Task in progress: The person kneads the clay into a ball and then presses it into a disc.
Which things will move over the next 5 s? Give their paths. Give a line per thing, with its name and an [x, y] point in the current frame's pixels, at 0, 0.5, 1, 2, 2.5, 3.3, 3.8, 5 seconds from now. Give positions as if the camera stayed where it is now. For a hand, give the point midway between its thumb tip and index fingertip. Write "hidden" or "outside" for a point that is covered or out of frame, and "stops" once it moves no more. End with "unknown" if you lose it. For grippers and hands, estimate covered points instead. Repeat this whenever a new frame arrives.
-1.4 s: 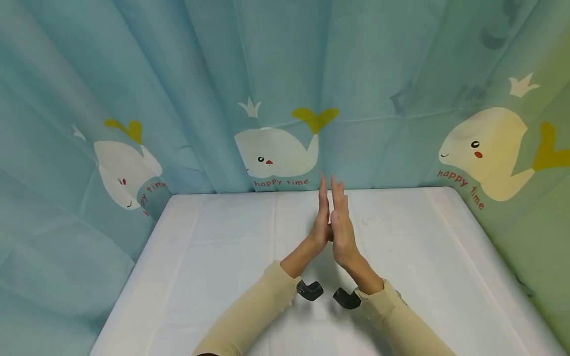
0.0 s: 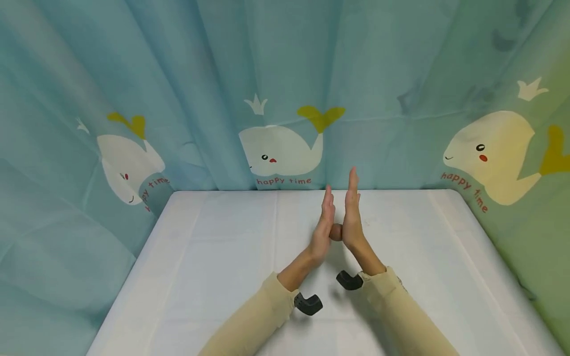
brown clay lump: [336, 232] [336, 233] [329, 235] [322, 234] [326, 231] [339, 222] [336, 226] [337, 229]
left hand: [326, 193] [328, 195] [321, 191] [314, 186] [321, 180] [326, 186] [328, 186] [327, 194]
right hand: [349, 181] [350, 180] [337, 195] [328, 201] [334, 198] [348, 177] [345, 183] [351, 181]

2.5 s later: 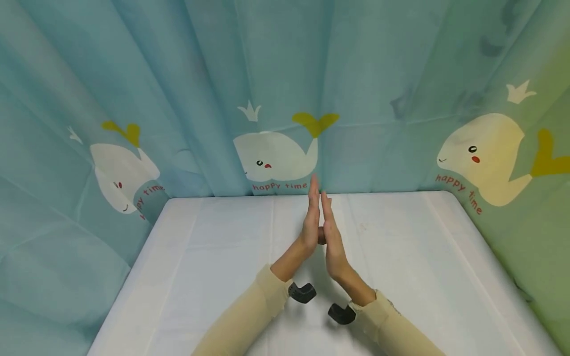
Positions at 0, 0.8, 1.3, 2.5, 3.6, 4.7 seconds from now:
brown clay lump: [322, 235] [334, 226] [332, 230] [333, 234] [330, 235] [329, 239]
left hand: [316, 185] [321, 191] [323, 190] [322, 199] [318, 196] [319, 195]
right hand: [329, 202] [342, 181] [339, 187] [346, 185] [338, 191] [339, 196]

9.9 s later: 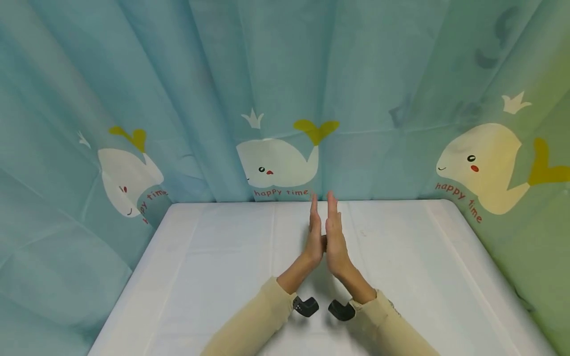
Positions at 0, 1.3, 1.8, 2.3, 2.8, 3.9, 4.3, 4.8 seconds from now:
brown clay lump: [324, 243] [327, 243] [336, 247] [324, 246] [330, 245] [332, 242] [344, 237] hidden
left hand: [314, 200] [315, 197] [327, 211] [315, 198] [321, 205] [317, 204] [300, 205] [281, 207]
right hand: [330, 206] [333, 209] [342, 202] [334, 215] [338, 203] [345, 201] [352, 197] [356, 199]

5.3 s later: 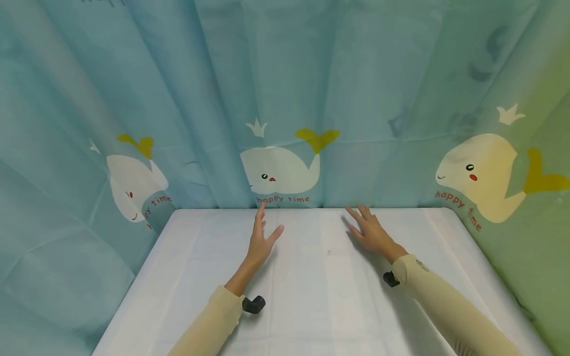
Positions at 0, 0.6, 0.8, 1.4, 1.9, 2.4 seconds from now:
left hand: [272, 215] [260, 211] [255, 211] [242, 207] [238, 207] [234, 207]
right hand: [350, 217] [357, 225] [354, 229] unknown

